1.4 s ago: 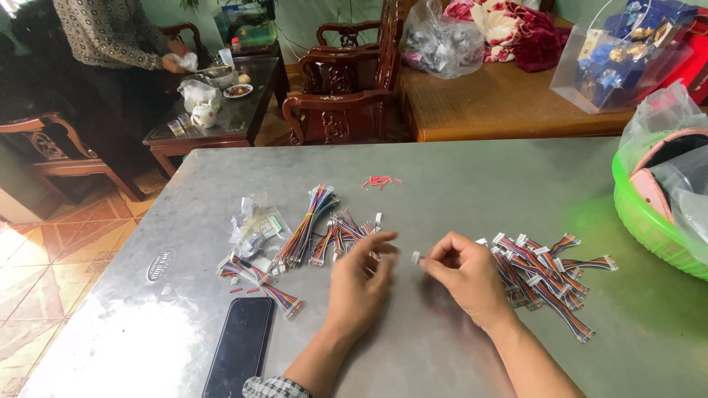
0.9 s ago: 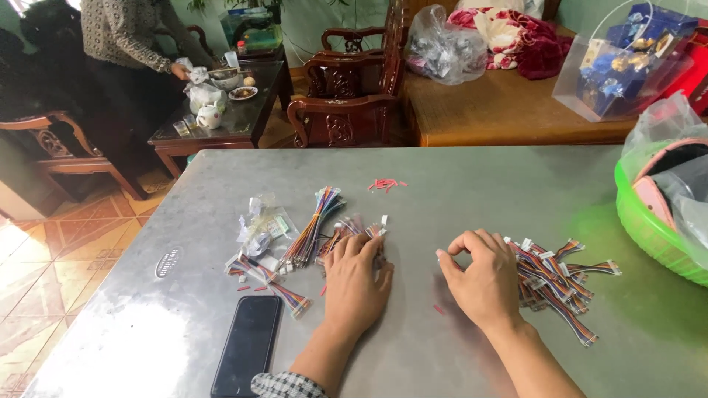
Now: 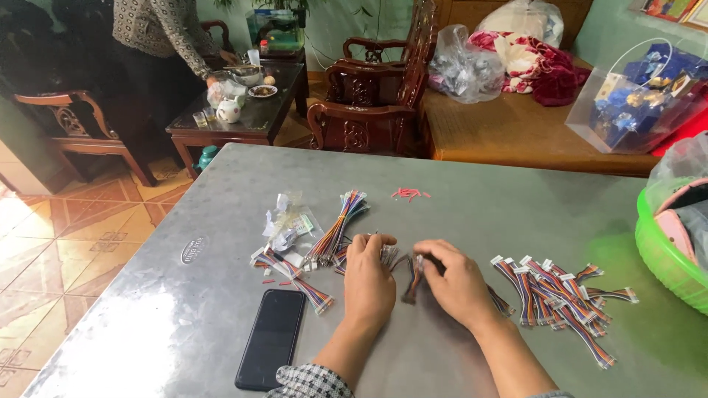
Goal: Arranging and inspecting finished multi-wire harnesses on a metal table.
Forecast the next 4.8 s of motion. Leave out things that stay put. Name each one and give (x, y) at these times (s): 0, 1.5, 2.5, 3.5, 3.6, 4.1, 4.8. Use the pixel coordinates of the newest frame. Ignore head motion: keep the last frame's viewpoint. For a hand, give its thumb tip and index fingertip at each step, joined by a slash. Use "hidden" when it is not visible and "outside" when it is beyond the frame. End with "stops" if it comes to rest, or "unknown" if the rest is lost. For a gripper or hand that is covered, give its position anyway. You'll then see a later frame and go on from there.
short multicolored wire harness: (414, 279) (420, 253) (446, 270) (454, 266) (455, 266) (462, 274) (456, 264)
left hand: (372, 276)/(392, 244) (394, 268)/(403, 254) (446, 296)/(435, 267) (438, 278)/(433, 298) (442, 283)/(438, 299) (449, 290)/(438, 306) (437, 279)/(439, 293)
right hand: (428, 261)/(414, 251) (433, 258)/(423, 245) (453, 265)/(445, 272) (439, 276)/(441, 290) (446, 271)/(454, 291) (445, 273)/(446, 287) (447, 269)/(445, 275)

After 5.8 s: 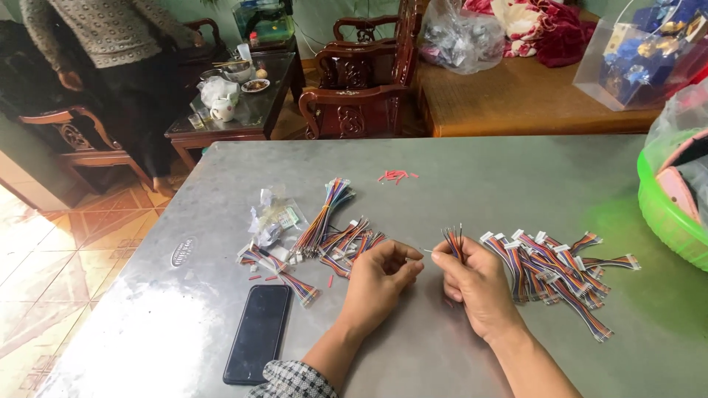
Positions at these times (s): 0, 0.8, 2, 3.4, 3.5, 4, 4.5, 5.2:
short multicolored wire harness: (455, 245) (451, 247) (439, 253) (435, 257) stops
left hand: (420, 264)/(420, 263) (413, 258)/(411, 246) (411, 252)/(416, 245) (416, 263)/(425, 246) (414, 264)/(424, 247) (418, 264)/(426, 249) (419, 265)/(426, 249) (422, 258)/(421, 262)
right hand: (435, 255)/(442, 259) (434, 250)/(435, 252) (427, 261)/(424, 261) (429, 267)/(437, 267) (427, 267)/(437, 269) (432, 266)/(441, 269) (428, 266)/(435, 268) (426, 264)/(432, 265)

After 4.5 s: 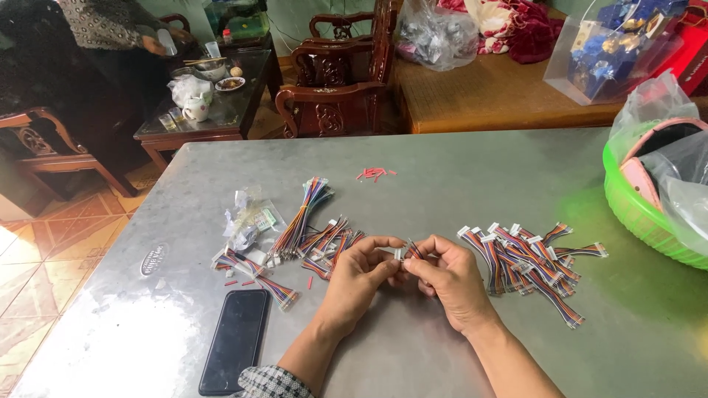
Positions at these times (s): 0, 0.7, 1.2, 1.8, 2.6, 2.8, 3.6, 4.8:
left hand: (398, 262)/(405, 245) (400, 254)/(400, 259) (395, 264)/(404, 248) (396, 264)/(405, 249) (400, 253)/(402, 258) (400, 253)/(401, 259) (397, 266)/(406, 249) (399, 252)/(400, 257)

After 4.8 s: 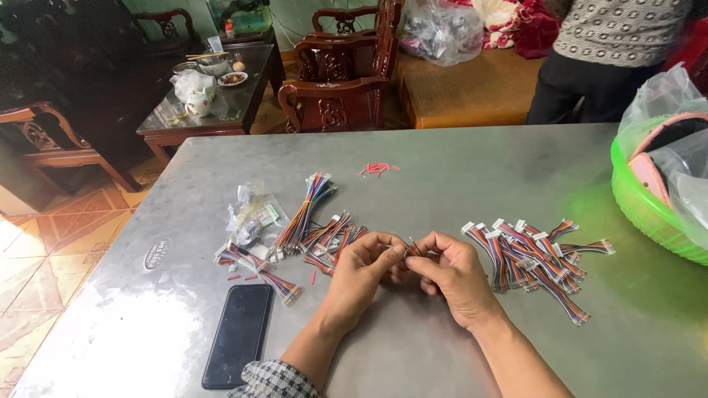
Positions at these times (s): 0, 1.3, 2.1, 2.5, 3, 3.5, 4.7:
right hand: (408, 260)/(412, 262) (410, 257)/(417, 259) (411, 260)/(424, 264) (407, 262)/(414, 261) (414, 261)/(427, 263) (410, 260)/(421, 264) (414, 262)/(427, 267)

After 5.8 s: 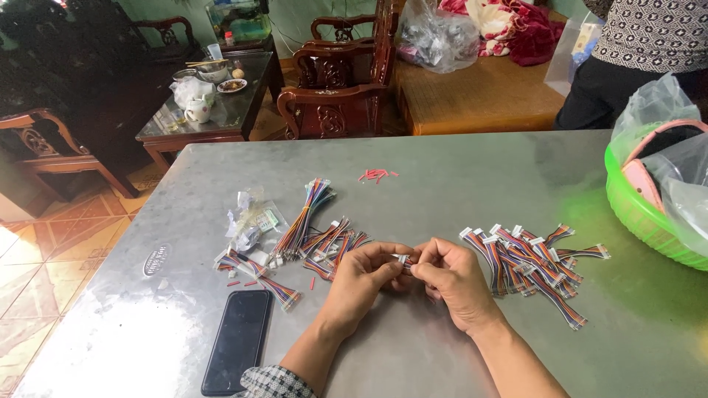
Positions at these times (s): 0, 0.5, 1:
short multicolored wire harness: (410, 263) (410, 263) (430, 254)
small white connector housing: (402, 259) (403, 260) (423, 250)
left hand: (401, 264)/(413, 254) (401, 263)/(414, 256) (361, 253)/(369, 238)
right hand: (414, 269)/(428, 275) (409, 265)/(420, 267) (429, 252)/(437, 263)

